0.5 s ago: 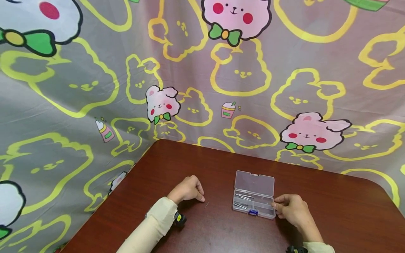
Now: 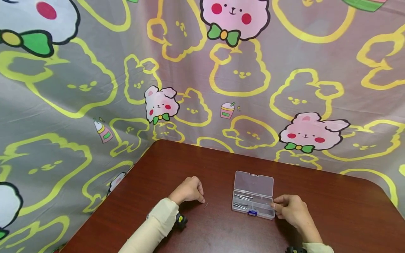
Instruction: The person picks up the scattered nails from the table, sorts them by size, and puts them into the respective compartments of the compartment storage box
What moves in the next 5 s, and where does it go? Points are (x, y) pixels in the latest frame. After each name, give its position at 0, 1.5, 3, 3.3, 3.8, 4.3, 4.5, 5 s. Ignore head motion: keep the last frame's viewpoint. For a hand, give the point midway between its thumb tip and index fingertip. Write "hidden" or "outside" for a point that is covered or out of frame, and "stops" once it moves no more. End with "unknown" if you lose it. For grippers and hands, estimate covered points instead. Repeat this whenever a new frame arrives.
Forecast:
small thin metal nail: (204, 202) (234, 192) (263, 205) (263, 208) hidden hidden hidden hidden
left hand: (203, 200) (232, 195) (260, 207) (262, 209) (256, 206) (243, 202) (238, 201) (226, 202)

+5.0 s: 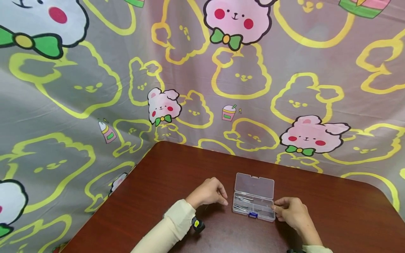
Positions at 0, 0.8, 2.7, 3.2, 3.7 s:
small thin metal nail: hidden (209, 208) (215, 200) (226, 194) (240, 196)
left hand: (227, 203) (210, 205) (212, 203) (224, 197) (237, 200)

